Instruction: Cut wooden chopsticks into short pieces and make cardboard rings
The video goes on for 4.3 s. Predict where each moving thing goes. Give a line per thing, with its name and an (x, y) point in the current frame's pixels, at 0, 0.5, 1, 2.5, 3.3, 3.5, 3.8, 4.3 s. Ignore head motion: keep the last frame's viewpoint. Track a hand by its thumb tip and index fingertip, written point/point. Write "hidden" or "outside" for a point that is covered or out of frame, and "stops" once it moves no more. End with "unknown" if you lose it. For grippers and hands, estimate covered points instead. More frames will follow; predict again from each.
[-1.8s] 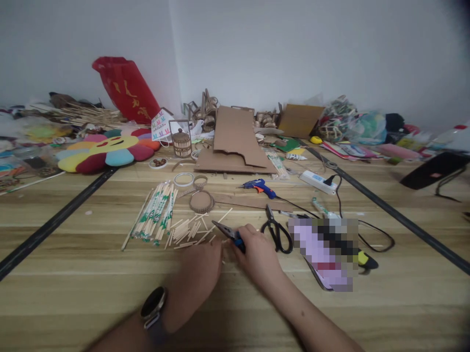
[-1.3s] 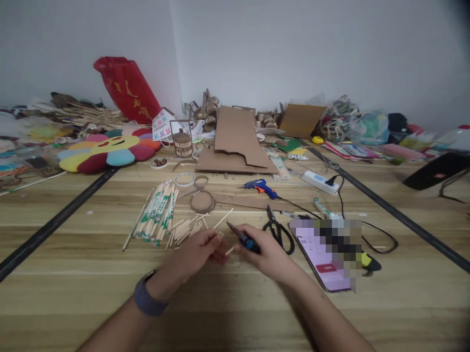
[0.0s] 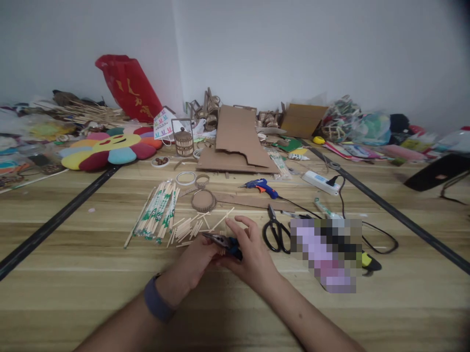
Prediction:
blue-handled pliers: (228, 244) (239, 237) (245, 243) (241, 249) stops
partial wooden chopstick: hidden (217, 232) (219, 237) (233, 242) (236, 241) stops
short wooden stick piece: hidden hidden (213, 242) (223, 249) (225, 248) stops
left hand: (230, 248)/(231, 243) (228, 232)/(227, 239) (228, 235)/(223, 246) (239, 248)/(233, 259) (239, 252)/(231, 266) (239, 252)/(231, 267) (234, 249)/(228, 264) (239, 244)/(236, 262)
right hand: (221, 259)/(225, 223) (227, 250)/(230, 229) (242, 255)/(239, 254) (248, 262)/(238, 266) (245, 262)/(240, 266) (240, 259)/(236, 263) (233, 254)/(232, 261) (235, 260)/(241, 262)

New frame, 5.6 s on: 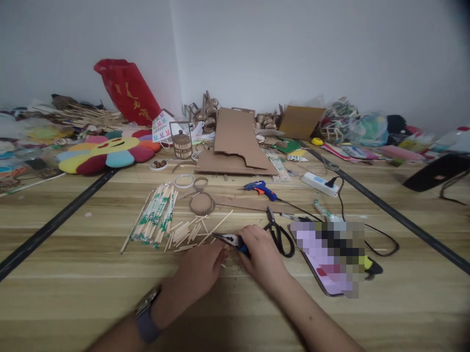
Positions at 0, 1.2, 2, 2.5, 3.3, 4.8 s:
blue-handled pliers: (235, 242) (239, 254) (231, 248) (241, 235) (242, 235) (243, 240)
left hand: (222, 251)/(225, 252) (235, 252)/(230, 265) (228, 244)/(226, 251) (210, 237)/(211, 242) (198, 232)/(197, 237) (225, 236)/(225, 249)
right hand: (242, 248)/(234, 243) (232, 264)/(230, 263) (223, 263)/(221, 243) (229, 244)/(232, 238) (230, 242)/(234, 242) (222, 253)/(229, 227)

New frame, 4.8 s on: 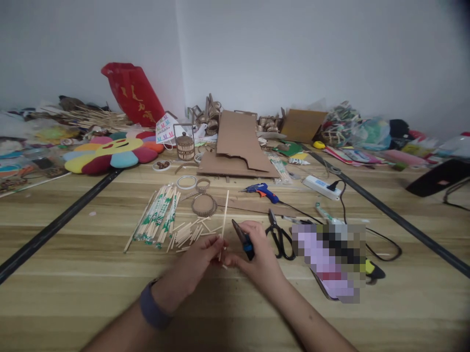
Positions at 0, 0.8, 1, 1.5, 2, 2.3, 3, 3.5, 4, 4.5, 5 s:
blue-handled pliers: (245, 242) (241, 252) (237, 257) (242, 239) (237, 239) (240, 241) (237, 251) stops
long wooden chopstick: (224, 225) (218, 208) (220, 210) (210, 208) (216, 211) (212, 203) (235, 221) (236, 225) (236, 226) (235, 224) (235, 228)
short wooden stick piece: hidden hidden hidden hidden hidden (197, 247) (221, 248) hidden hidden hidden hidden
left hand: (228, 237)/(227, 250) (226, 236)/(230, 246) (229, 237)/(230, 247) (224, 229)/(223, 237) (228, 235)/(230, 245) (214, 225)/(216, 236) (230, 248)/(234, 262) (230, 251)/(234, 264) (230, 252)/(234, 267) (229, 249)/(232, 266) (231, 246)/(230, 260)
right hand: (225, 254)/(231, 228) (229, 253)/(230, 257) (227, 265)/(224, 258) (226, 254)/(233, 238) (227, 254)/(230, 238) (239, 256)/(234, 250) (241, 271)/(233, 264) (241, 274)/(236, 267) (243, 274)/(236, 269) (244, 273)/(231, 264) (244, 278)/(230, 264)

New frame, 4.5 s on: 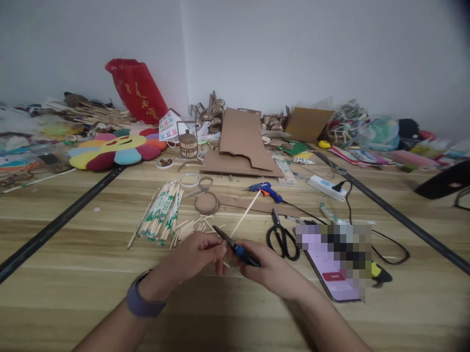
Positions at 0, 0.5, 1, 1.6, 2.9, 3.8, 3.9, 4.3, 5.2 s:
blue-handled pliers: (237, 249) (239, 251) (238, 250) (238, 250) (238, 250) (237, 247) (237, 246) (254, 240) (250, 239)
long wooden chopstick: (240, 223) (240, 227) (239, 226) (237, 227) (240, 228) (243, 220) (241, 200) (252, 225) (262, 233)
left hand: (232, 248)/(236, 265) (235, 245)/(233, 259) (233, 245)/(230, 263) (230, 240)/(233, 256) (233, 242)/(232, 260) (230, 239)/(229, 255) (224, 230)/(225, 244) (225, 241)/(223, 255) (223, 239)/(224, 252)
right hand: (247, 272)/(234, 262) (247, 278)/(234, 263) (245, 273)/(237, 265) (246, 277)/(231, 259) (246, 276)/(232, 262) (240, 270)/(231, 259) (239, 267)/(230, 255) (249, 241)/(240, 232) (244, 244)/(240, 241)

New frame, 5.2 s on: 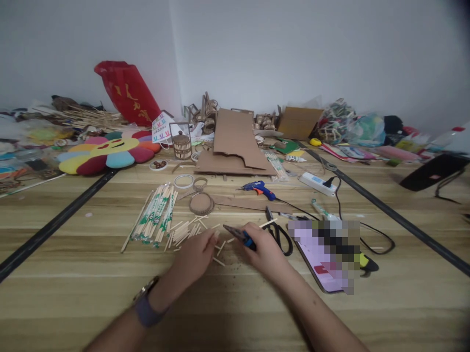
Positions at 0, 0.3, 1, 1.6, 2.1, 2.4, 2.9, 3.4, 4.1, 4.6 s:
blue-handled pliers: (243, 237) (232, 253) (237, 249) (228, 247) (235, 251) (230, 256) (237, 238) (238, 240) (236, 245) (235, 247)
long wooden chopstick: (254, 231) (238, 246) (236, 236) (219, 225) (214, 217) (210, 212) (201, 204) (209, 210) (226, 227) (227, 231)
short wooden stick piece: hidden hidden hidden hidden hidden hidden (212, 235) (207, 233) (216, 243) (217, 245)
left hand: (216, 239)/(218, 251) (225, 252)/(227, 264) (230, 254)/(229, 267) (228, 245)/(232, 250) unknown
right hand: (238, 242)/(233, 239) (232, 263)/(220, 241) (230, 254)/(222, 232) (223, 256)/(224, 228) (219, 256)/(226, 260) (225, 267)/(218, 256) (238, 258)/(232, 248) (243, 258)/(234, 250) (247, 265)/(233, 257) (246, 267)/(231, 259)

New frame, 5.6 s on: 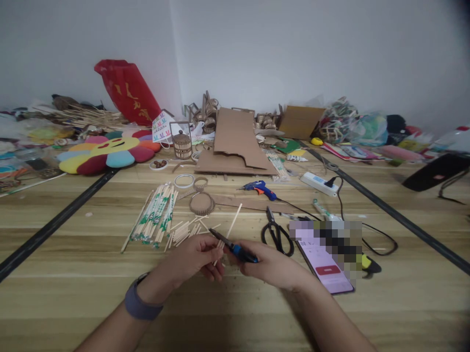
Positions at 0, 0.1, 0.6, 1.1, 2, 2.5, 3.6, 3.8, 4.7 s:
blue-handled pliers: (235, 249) (235, 249) (235, 249) (235, 249) (232, 247) (232, 248) (250, 233) (240, 236) (231, 238)
long wooden chopstick: (229, 233) (229, 233) (229, 233) (229, 233) (224, 231) (225, 233) (230, 219) (230, 235) hidden
left hand: (230, 248)/(227, 258) (230, 248)/(227, 258) (229, 248)/(225, 259) (229, 248)/(226, 259) (225, 243)/(222, 256) (227, 244)/(223, 257) (221, 237)/(214, 254) (224, 245)/(219, 258) (218, 251)/(221, 253)
right hand: (246, 270)/(238, 266) (246, 270)/(239, 266) (244, 268)/(237, 265) (244, 268)/(236, 264) (239, 267)/(227, 259) (241, 272)/(229, 263) (241, 237)/(238, 232) (236, 241)/(233, 232) (235, 247)/(234, 240)

